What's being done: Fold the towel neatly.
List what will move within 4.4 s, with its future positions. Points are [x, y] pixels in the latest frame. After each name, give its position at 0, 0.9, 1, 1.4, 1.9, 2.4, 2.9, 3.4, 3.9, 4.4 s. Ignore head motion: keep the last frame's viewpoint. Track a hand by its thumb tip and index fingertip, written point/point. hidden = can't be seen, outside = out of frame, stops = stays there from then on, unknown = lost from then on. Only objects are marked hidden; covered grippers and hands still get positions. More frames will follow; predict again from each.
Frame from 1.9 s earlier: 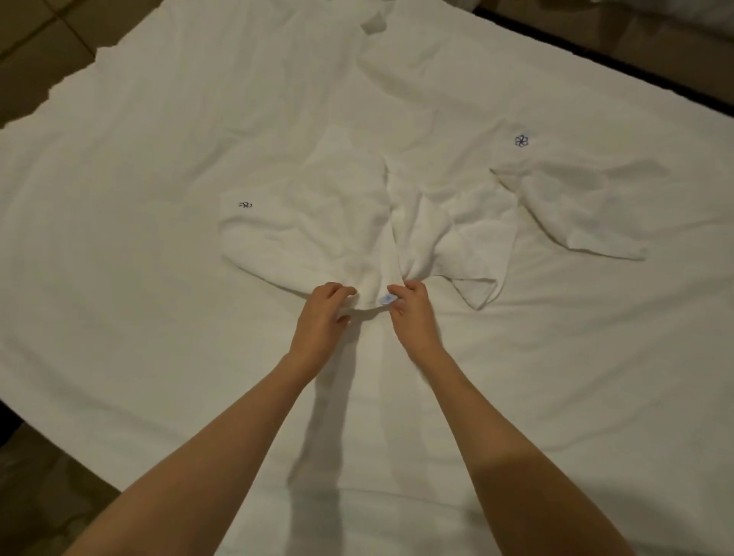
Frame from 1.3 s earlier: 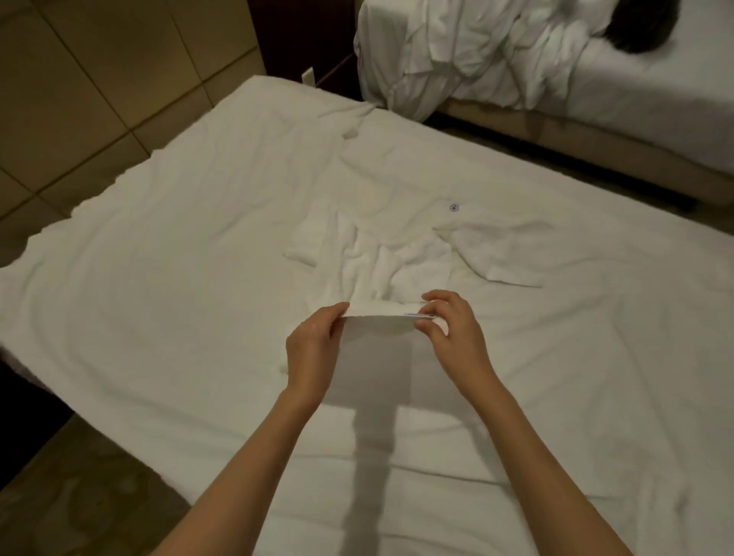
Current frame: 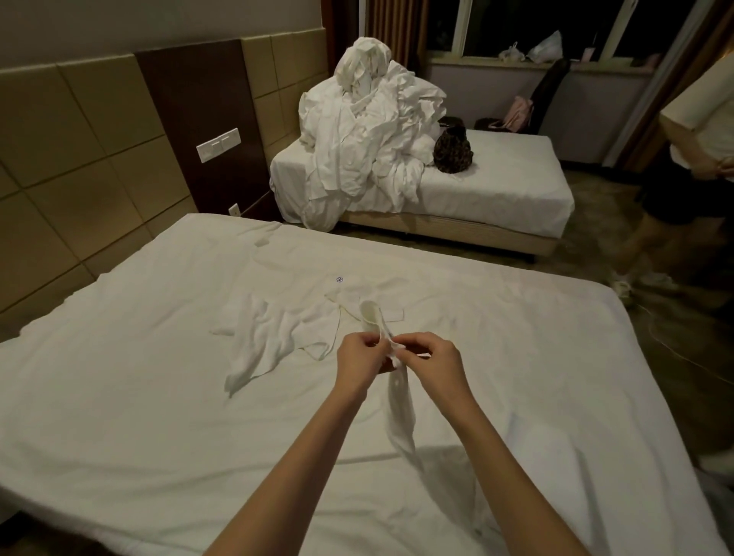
small white washcloth with flower logo: [396, 390] [413, 410] [422, 413] [397, 390] [384, 439] [380, 455] [381, 452] [367, 453] hidden hidden
left hand: [387, 345]/[394, 350] [357, 365]/[361, 353] [352, 376]/[351, 366] [371, 370]/[372, 352] [353, 456]/[357, 447] [346, 440]/[344, 426] [354, 420]/[357, 405] [344, 420]/[344, 406] [257, 375]/[258, 358] [247, 353]/[250, 359]
right hand: [394, 346]/[392, 339] [416, 345]/[410, 342] [423, 350]/[417, 345] [445, 365]/[438, 365] [426, 465]/[420, 462] [409, 440]/[408, 432] [403, 421]/[406, 415] [378, 418]/[385, 414] [311, 363]/[317, 350] [305, 345]/[308, 345]

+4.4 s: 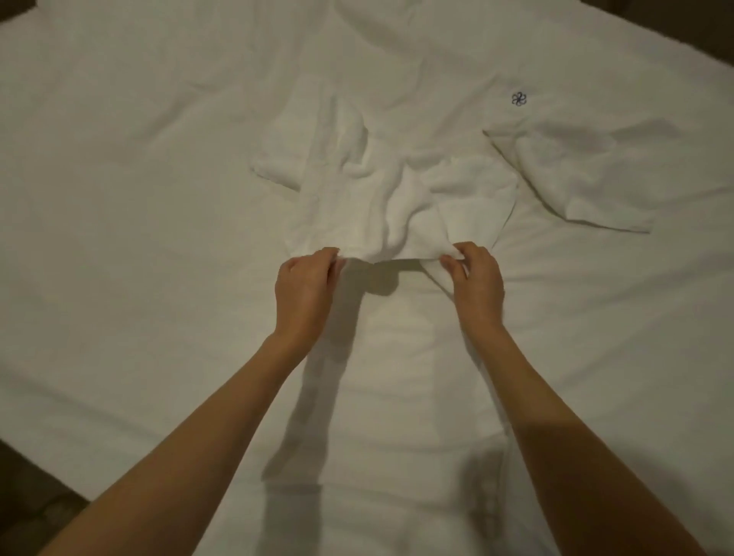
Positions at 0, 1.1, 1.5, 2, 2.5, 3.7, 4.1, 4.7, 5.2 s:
larger white hand towel with flower logo: [373, 195] hidden hidden outside hidden hidden hidden hidden hidden

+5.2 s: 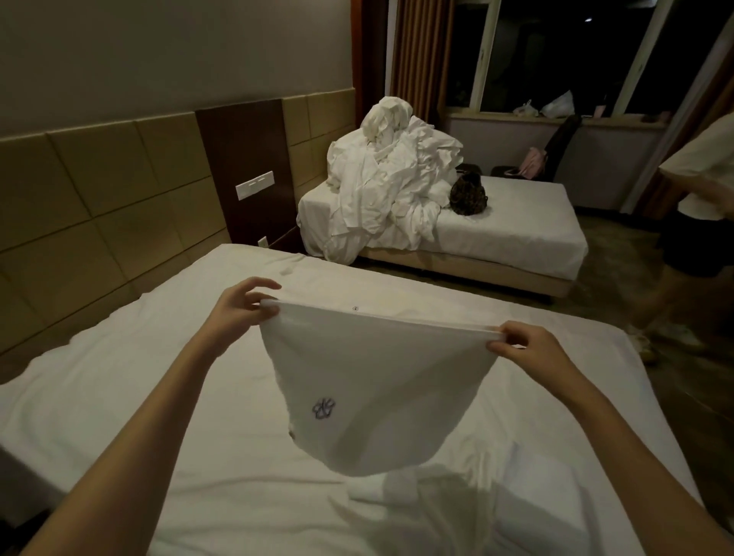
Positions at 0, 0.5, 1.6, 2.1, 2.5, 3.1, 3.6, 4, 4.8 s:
larger white hand towel with flower logo: [373, 384] [329, 379] [242, 376] [250, 474] [260, 459] [274, 454] [275, 447] [271, 455] [270, 455]
left hand: [278, 308]/[283, 290] [221, 311]/[233, 304] [148, 390]/[159, 382] [160, 527]/[166, 520] [189, 451]/[193, 445] [229, 424]/[229, 430] [239, 413]/[246, 423] [220, 435]/[208, 446] [213, 459]/[205, 467]
right hand: [487, 343]/[490, 346] [428, 328]/[424, 328] [332, 367]/[326, 365] [338, 486]/[335, 489] [327, 420]/[325, 420] [336, 406]/[335, 407] [333, 405]/[331, 405] [327, 405]/[328, 401] [326, 430]/[338, 429]

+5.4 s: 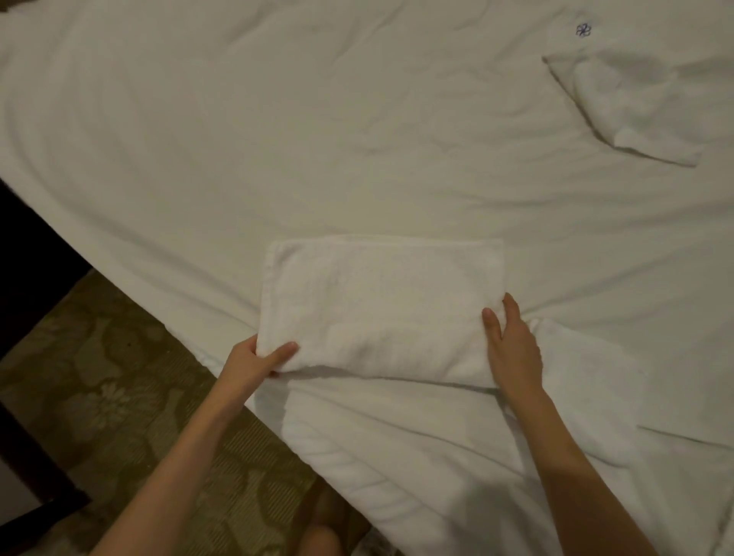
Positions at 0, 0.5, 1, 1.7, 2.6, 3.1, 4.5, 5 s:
larger white hand towel with flower logo: [384, 312] [386, 309] [339, 288] [330, 305] outside outside outside outside
left hand: [298, 340]/[289, 340] [287, 331]/[268, 309] [355, 270]/[362, 276] [292, 284]/[261, 280] outside outside [659, 229]/[671, 193] [560, 157]/[565, 127]
right hand: [489, 306]/[504, 291] [489, 326]/[510, 294] [335, 344]/[360, 281] [309, 313]/[337, 270] outside outside [732, 286]/outside [600, 158]/[607, 136]

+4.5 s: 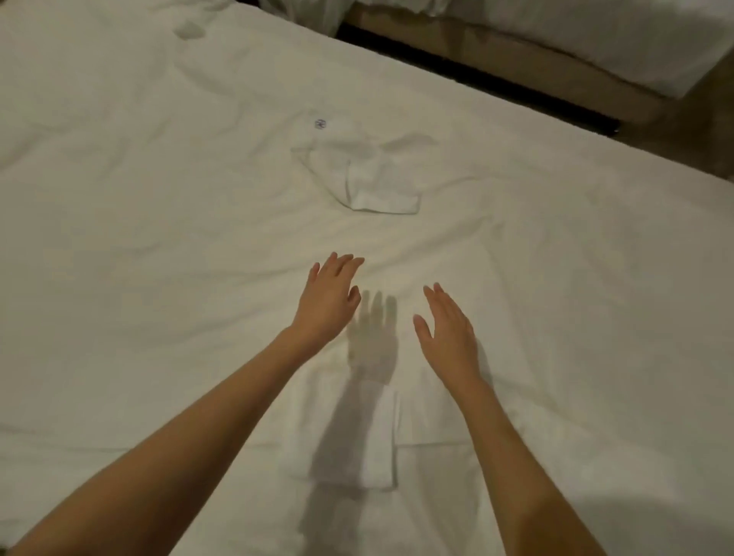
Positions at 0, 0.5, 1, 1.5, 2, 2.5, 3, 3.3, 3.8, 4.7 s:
small white washcloth with flower logo: [358, 172] [359, 177] [343, 191] [383, 263] [379, 385] [259, 385] [133, 408] [160, 432] [160, 373] [179, 391]
left hand: [352, 283]/[358, 253] [307, 229]/[308, 204] [332, 252]/[343, 232] [369, 231]/[335, 230] [214, 291]/[193, 287] [83, 340]/[106, 332] outside/[53, 353] outside outside [100, 411]/[106, 417]
right hand: [417, 315]/[425, 286] [349, 221]/[354, 202] [347, 232]/[347, 235] [411, 254]/[437, 269] [549, 392]/[570, 407] [329, 380]/[336, 355] [59, 416]/outside [99, 432]/[57, 387] [167, 374]/[184, 373] [197, 445]/[196, 444]

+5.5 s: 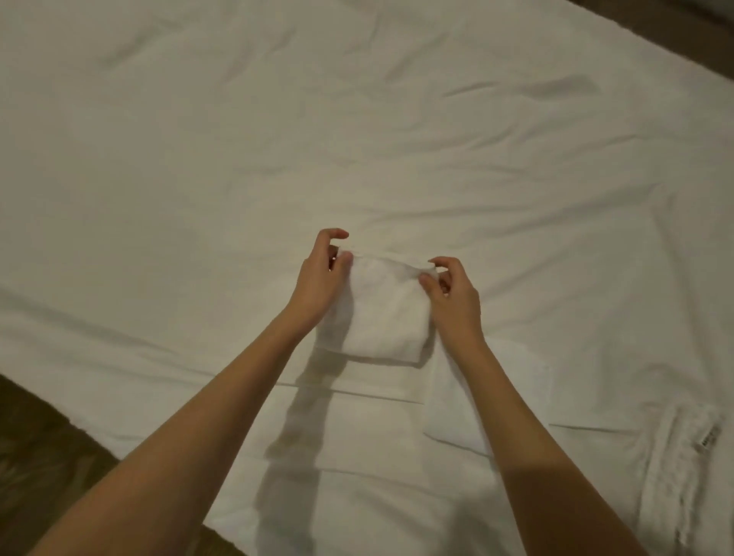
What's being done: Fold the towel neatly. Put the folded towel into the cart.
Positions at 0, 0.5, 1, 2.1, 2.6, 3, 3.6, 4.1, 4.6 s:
small white washcloth with flower logo: [381, 310] [378, 310] [379, 306] [461, 353] [485, 385] [489, 385] [490, 422] stops
stack of folded white towels: [682, 481] [682, 481] [682, 481] [682, 481] [682, 481] [682, 481] [682, 481] outside outside
left hand: [344, 249]/[345, 232] [354, 285]/[339, 257] [352, 288]/[329, 259] [432, 363]/[439, 334] [483, 408]/[458, 360] [498, 407]/[480, 362] [649, 479]/[653, 427] outside outside
right hand: [422, 274]/[428, 260] [412, 297]/[435, 275] [412, 268]/[422, 264] [498, 352]/[520, 315] [522, 393]/[551, 362] [529, 393]/[553, 357] outside outside outside

